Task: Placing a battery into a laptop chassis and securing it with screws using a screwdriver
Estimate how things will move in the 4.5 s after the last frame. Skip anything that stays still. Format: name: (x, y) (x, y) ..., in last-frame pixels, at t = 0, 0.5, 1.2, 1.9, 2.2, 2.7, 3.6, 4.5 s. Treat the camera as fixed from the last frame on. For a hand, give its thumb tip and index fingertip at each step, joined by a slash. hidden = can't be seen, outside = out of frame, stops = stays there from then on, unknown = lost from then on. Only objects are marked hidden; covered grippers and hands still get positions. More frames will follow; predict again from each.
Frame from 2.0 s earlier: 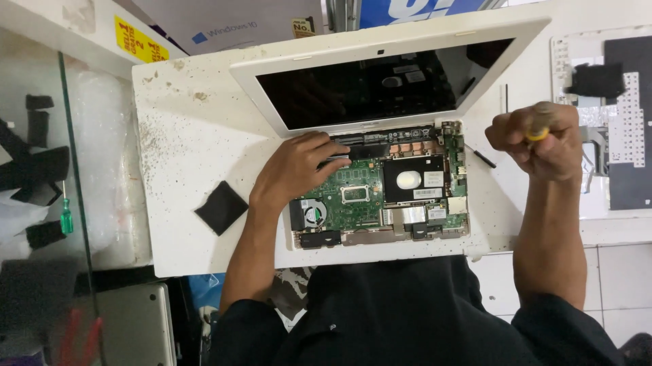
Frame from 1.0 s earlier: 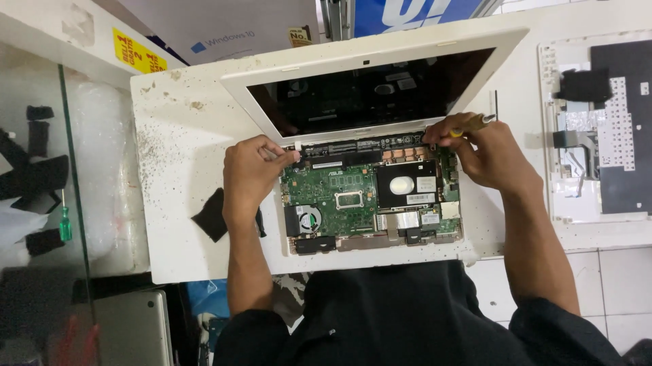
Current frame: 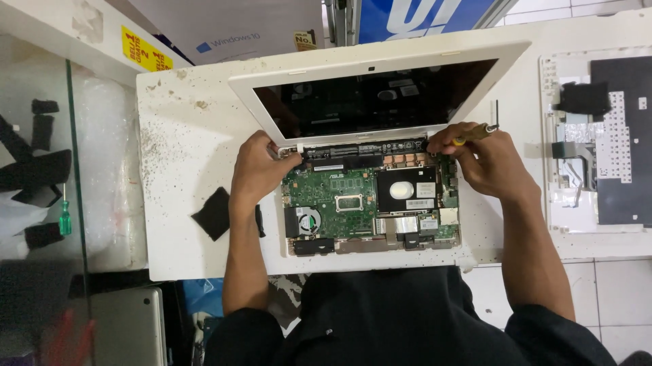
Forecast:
yellow-handled screwdriver: (471, 135) (461, 133) (493, 138) (491, 135) (487, 136) (473, 144) (503, 133) (484, 128)
right hand: (441, 143)/(441, 143) (435, 140)/(437, 142) (456, 147)/(457, 140) (457, 142)/(457, 138) (454, 143)/(455, 138) (440, 148)/(442, 145) (465, 134)/(469, 133) (447, 137)/(443, 137)

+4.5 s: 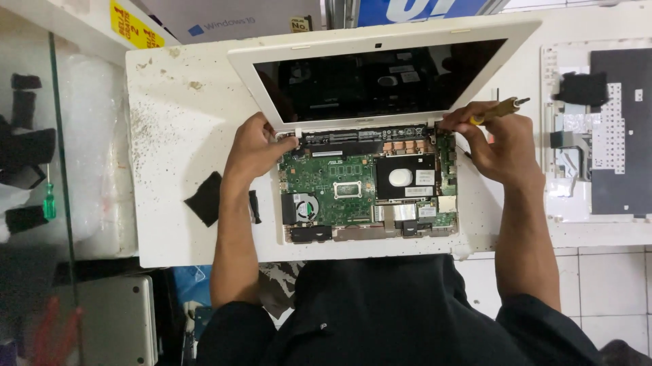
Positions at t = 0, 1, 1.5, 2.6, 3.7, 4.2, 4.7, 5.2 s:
yellow-handled screwdriver: (491, 113) (447, 130) (436, 127) (556, 138) (525, 144) (528, 140) stops
left hand: (295, 141)/(276, 138) (294, 144)/(279, 139) (294, 146)/(279, 139) (298, 141)/(280, 137) (339, 168)/(359, 133) (361, 159)/(375, 136) (373, 162)/(386, 133) (372, 165)/(391, 135)
right hand: (453, 122)/(448, 122) (430, 135)/(436, 142) (428, 133)/(430, 138) (514, 139)/(524, 134) (490, 148)/(494, 141) (495, 147)/(499, 141) stops

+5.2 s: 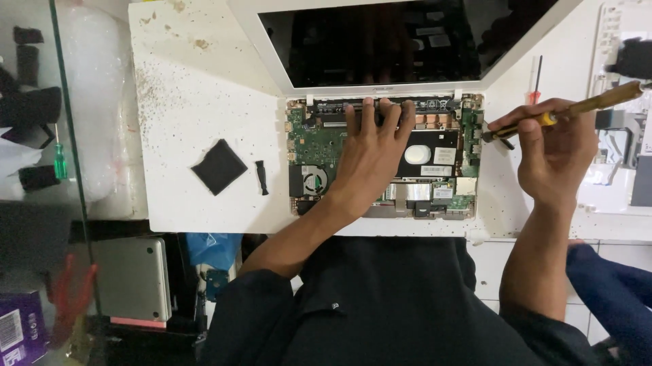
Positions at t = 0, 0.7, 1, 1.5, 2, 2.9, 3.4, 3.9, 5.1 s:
yellow-handled screwdriver: (566, 113) (553, 97) (553, 99) (556, 99) (565, 99) (521, 97) (529, 99) (443, 122) (409, 120)
long black laptop battery: (383, 108) (380, 108) (381, 110) (383, 109) (380, 108) (369, 107) (374, 107) (380, 102) (379, 102)
left hand: (382, 137)/(405, 104) (389, 127)/(450, 96) (390, 136)/(444, 100) (406, 135)/(445, 99) (411, 125)/(450, 98) (367, 131)/(346, 100) (385, 152)/(357, 109) (340, 128)/(322, 96) (347, 114)/(341, 102)
right hand: (526, 118)/(532, 110) (508, 107)/(514, 97) (508, 109)/(515, 101) (513, 107)/(519, 101) (522, 104)/(527, 98) (485, 110)/(493, 98) (491, 106)/(493, 99) (459, 129)/(454, 107) (436, 120)/(416, 99)

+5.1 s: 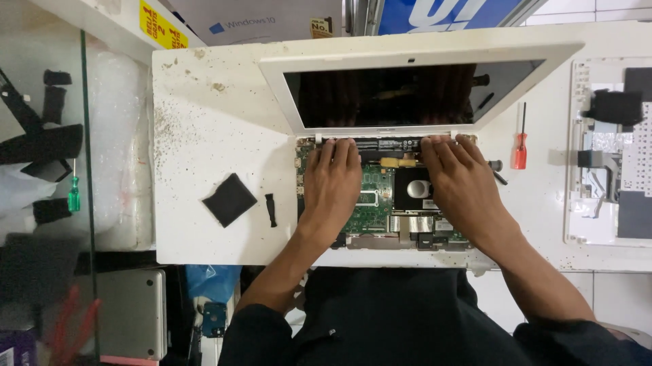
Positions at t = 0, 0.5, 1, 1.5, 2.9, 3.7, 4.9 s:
yellow-handled screwdriver: (416, 163) (411, 153) (401, 147) (400, 151) (403, 149) (405, 156) (402, 150)
left hand: (358, 156)/(353, 145) (360, 156)/(352, 151) (369, 150)/(355, 148) (384, 155)/(366, 155) (372, 151)/(363, 149) (371, 160)/(355, 149) (384, 161)/(362, 155)
right hand: (441, 163)/(422, 144) (437, 158)/(428, 151) (419, 154)/(422, 156) (417, 162)/(419, 153) (424, 158)/(426, 162) (427, 165)/(427, 167) (432, 169)/(426, 167)

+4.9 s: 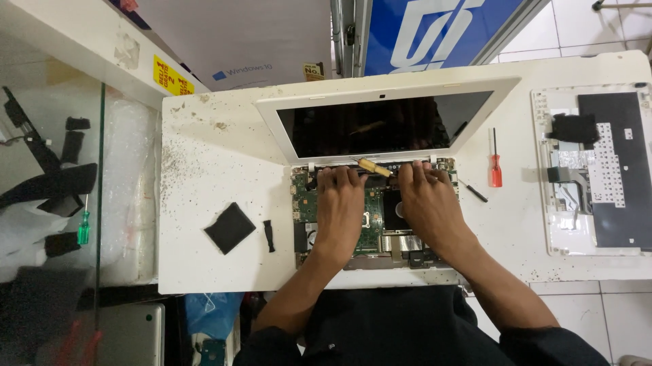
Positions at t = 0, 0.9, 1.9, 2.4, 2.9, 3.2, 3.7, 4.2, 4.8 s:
yellow-handled screwdriver: (385, 172) (382, 168) (392, 177) (389, 176) (379, 181) (388, 180) (370, 188) (423, 177) (516, 151)
left hand: (369, 182)/(349, 177) (366, 181)/(348, 180) (357, 192)/(343, 179) (355, 188)/(344, 176) (371, 195)/(368, 182) (370, 200)/(366, 182) (370, 198)/(360, 177) (347, 189)/(345, 176) (415, 203)/(413, 165)
right hand: (413, 187)/(408, 186) (413, 188)/(406, 184) (413, 182)/(412, 186) (410, 183)/(410, 186) (399, 186)/(399, 189) (407, 191)/(405, 188) (386, 191)/(386, 190) (422, 189)/(431, 188) (475, 142)/(484, 174)

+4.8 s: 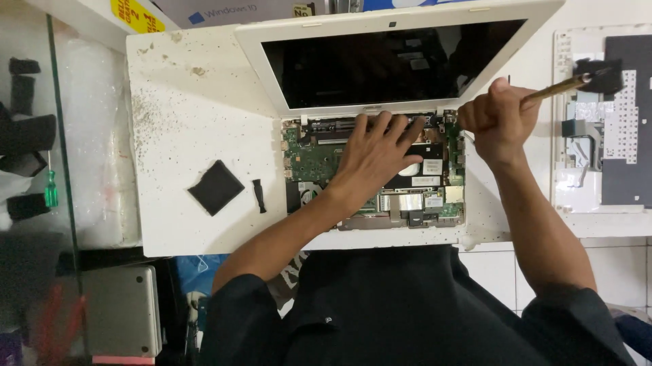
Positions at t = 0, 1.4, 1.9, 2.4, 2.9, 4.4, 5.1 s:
yellow-handled screwdriver: (542, 95) (488, 126) (499, 133) (485, 141) (489, 123) (601, 157) (415, 176)
left hand: (417, 159)/(418, 115) (339, 138)/(329, 132) (282, 159)/(275, 145) (282, 177)/(294, 146) (250, 171)/(249, 151) (397, 170)/(403, 134) (283, 169)/(292, 160)
right hand: (495, 83)/(500, 123) (458, 111)/(467, 141) (467, 120)/(479, 147) (455, 122)/(470, 155) (457, 123)/(464, 127) (568, 164)/(574, 154) (435, 193)/(433, 171)

